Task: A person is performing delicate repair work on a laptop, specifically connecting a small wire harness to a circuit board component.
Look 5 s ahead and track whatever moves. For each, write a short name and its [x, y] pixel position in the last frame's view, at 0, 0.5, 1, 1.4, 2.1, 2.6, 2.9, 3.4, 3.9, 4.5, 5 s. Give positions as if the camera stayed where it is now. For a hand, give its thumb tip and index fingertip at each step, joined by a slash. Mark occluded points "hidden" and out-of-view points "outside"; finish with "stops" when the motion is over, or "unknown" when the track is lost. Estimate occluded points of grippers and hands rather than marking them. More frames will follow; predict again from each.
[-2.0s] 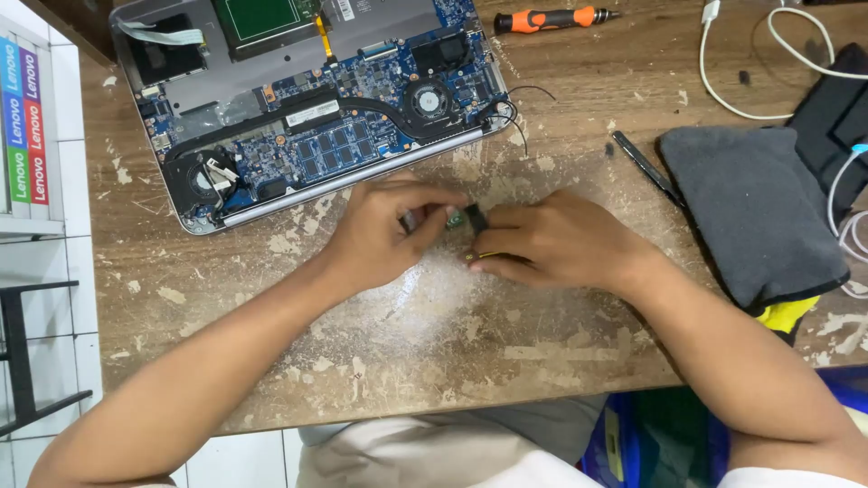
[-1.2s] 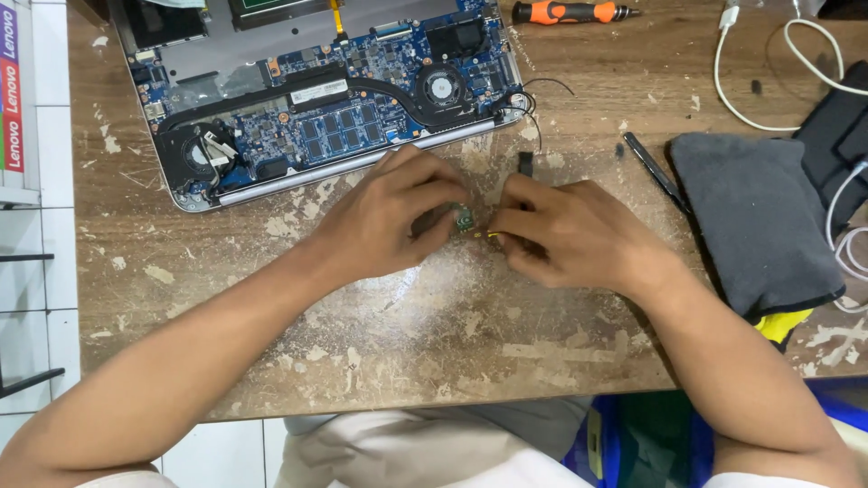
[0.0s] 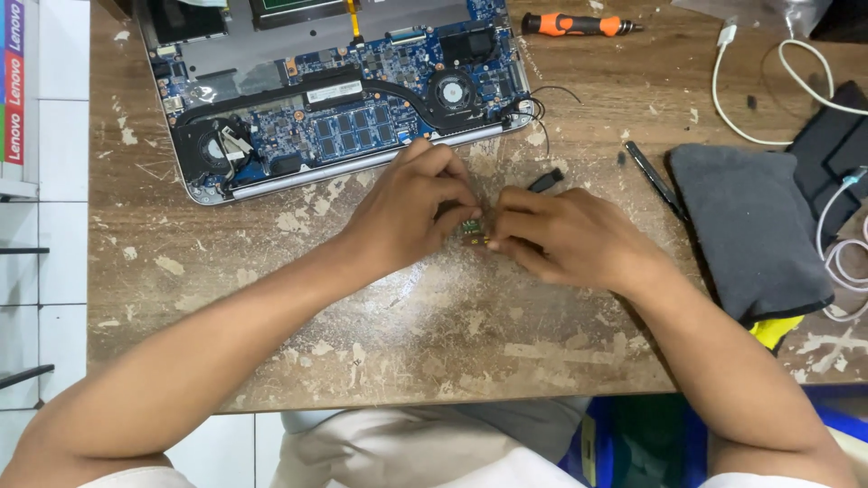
left hand: [468, 214]/[464, 214] [469, 215]/[465, 214] [471, 215]/[468, 212] [459, 239]/[468, 217] [467, 215]/[472, 213] stops
right hand: [501, 240]/[507, 250] [492, 238]/[502, 248] [491, 232]/[505, 238] [496, 232]/[503, 238] [501, 239]/[505, 239] [490, 241]/[498, 247] [488, 247]/[499, 251] [488, 231]/[499, 240] [489, 247]/[506, 250] [494, 232]/[508, 237] [481, 241]/[500, 247]

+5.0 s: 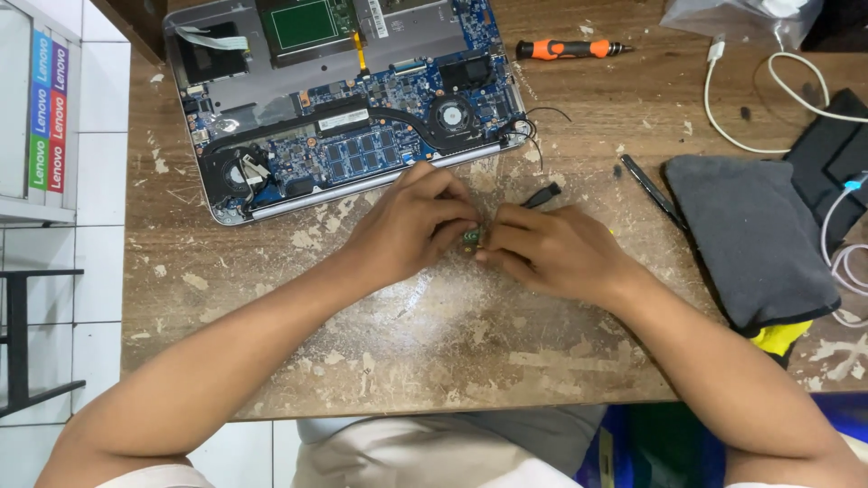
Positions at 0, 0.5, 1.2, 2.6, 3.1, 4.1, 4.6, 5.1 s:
thin yellow brush: [477, 251] [479, 236] [484, 234] [484, 241] [483, 247] [481, 266] [489, 241] [506, 264]
right hand: [481, 252]/[499, 257] [489, 239]/[497, 243] [502, 237]/[505, 244] [500, 241]/[505, 249] [500, 245]/[503, 255] [497, 265]/[492, 272] [505, 244]/[505, 247] [511, 266]/[497, 275]

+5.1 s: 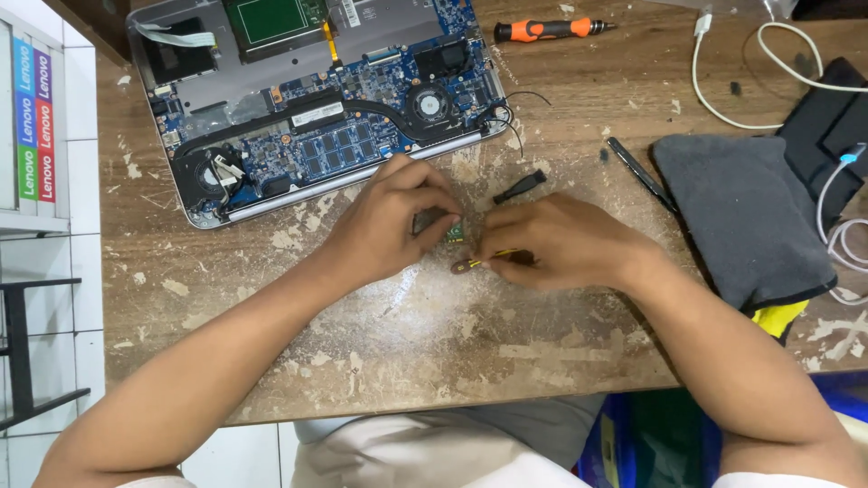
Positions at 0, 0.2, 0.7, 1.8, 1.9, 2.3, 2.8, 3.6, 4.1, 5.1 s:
thin yellow brush: [491, 256] [470, 242] [464, 241] [475, 244] [475, 231] [472, 229] [466, 236] [466, 245] [469, 218] [464, 229]
left hand: [450, 223]/[450, 218] [451, 224]/[449, 217] [451, 224]/[451, 218] [451, 222]/[450, 218] [451, 222]/[450, 218] [452, 222]/[451, 217] [451, 222]/[452, 218] [451, 221]/[454, 220] [438, 229]/[460, 186] [448, 240]/[466, 187]
right hand: [495, 258]/[482, 268] [488, 244]/[479, 248] [481, 241]/[478, 245] [494, 244]/[487, 247] [492, 234]/[492, 240] [487, 230]/[491, 236] [483, 237]/[483, 243] [481, 245]/[487, 251] [486, 225]/[489, 230] [482, 232]/[478, 234]

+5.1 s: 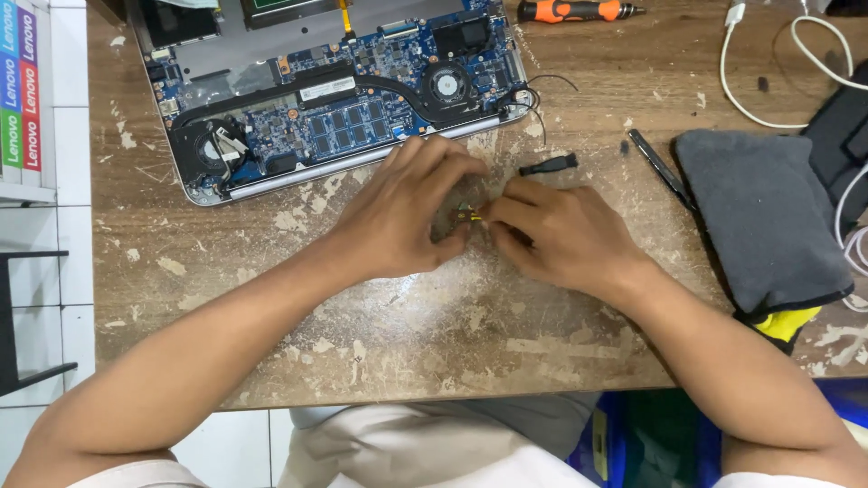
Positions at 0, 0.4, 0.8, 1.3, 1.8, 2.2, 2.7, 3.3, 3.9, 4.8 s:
thin yellow brush: [477, 218] [475, 212] [490, 193] [481, 214] [514, 211] [510, 223] [511, 209] [489, 218] [485, 211] [482, 220]
left hand: [460, 229]/[482, 174] [460, 230]/[480, 179] [460, 230]/[482, 183] [461, 228]/[480, 185] [461, 228]/[480, 194] [463, 226]/[474, 198] [454, 236]/[474, 205] [457, 230]/[464, 202] [460, 231]/[464, 204] [451, 238]/[464, 217]
right hand: [496, 223]/[492, 224] [491, 219]/[492, 223] [508, 202]/[510, 209] [496, 221]/[493, 221] [510, 216]/[503, 217] [503, 229]/[494, 225] [507, 216]/[500, 214] [506, 226]/[500, 224] [507, 217]/[496, 218] [499, 225]/[492, 227]

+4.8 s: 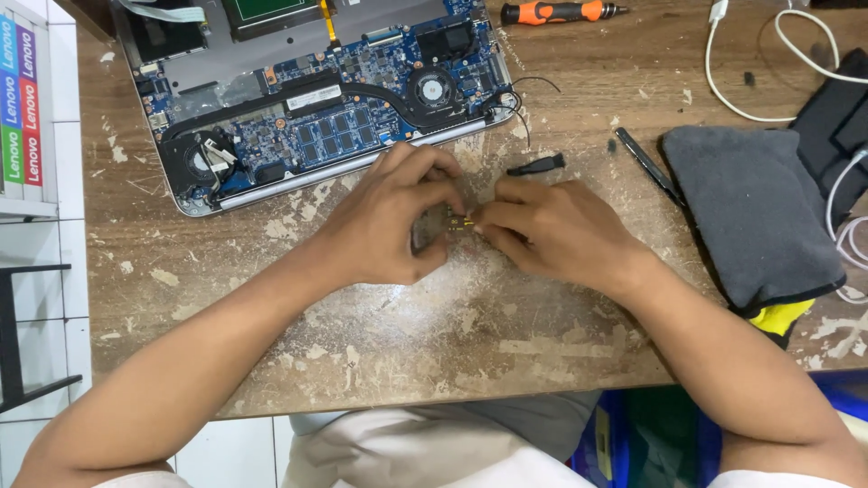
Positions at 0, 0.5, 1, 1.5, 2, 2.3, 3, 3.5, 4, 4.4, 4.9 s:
thin yellow brush: [469, 222] [468, 230] [469, 232] [468, 227] [475, 205] [470, 226] [470, 226] [467, 241] [470, 220] [466, 242] [470, 230]
left hand: [440, 241]/[452, 220] [425, 227]/[450, 222] [425, 224]/[448, 220] [426, 225]/[448, 219] [434, 223]/[461, 192] [431, 223]/[464, 189] [447, 210]/[462, 194] stops
right hand: [487, 227]/[480, 230] [486, 233]/[485, 238] [487, 233]/[486, 239] [486, 229]/[487, 235] [491, 213]/[493, 215] [489, 232]/[484, 234] [485, 227]/[489, 232] [486, 235]/[481, 245] [485, 228]/[487, 230] [484, 244]/[490, 250] [483, 233]/[490, 239]

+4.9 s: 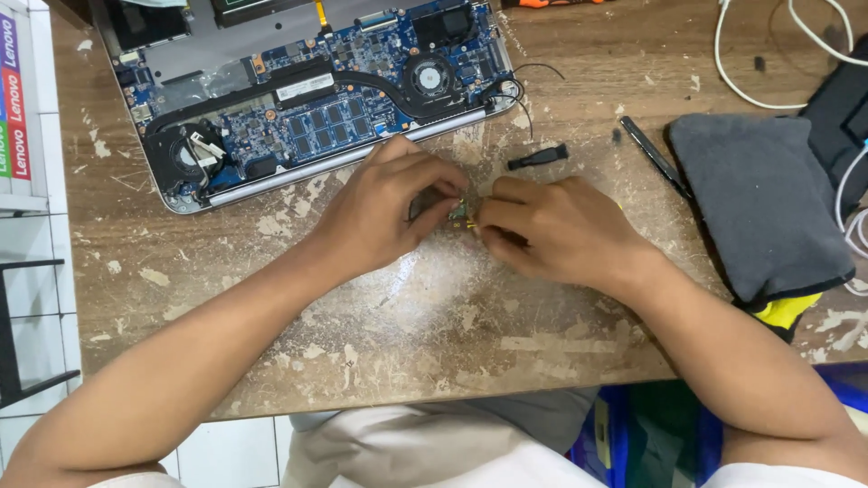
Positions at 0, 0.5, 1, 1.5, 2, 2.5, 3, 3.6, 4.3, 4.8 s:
thin yellow brush: [471, 225] [471, 222] [471, 233] [474, 235] [466, 235] [467, 233] [478, 205] [470, 215] [463, 222] [483, 187]
left hand: [451, 204]/[461, 191] [452, 203]/[460, 191] [453, 204]/[460, 192] [452, 202]/[460, 193] [454, 204]/[460, 194] [452, 204]/[461, 195] [451, 203]/[462, 192] [457, 230]/[468, 186] stops
right hand: [485, 229]/[492, 234] [486, 227]/[491, 232] [483, 235]/[492, 239] [485, 240]/[493, 240] [481, 236]/[484, 244] [483, 233]/[486, 240] [490, 213]/[496, 216] [483, 220]/[484, 222] [478, 222]/[479, 224] [494, 197]/[492, 197]

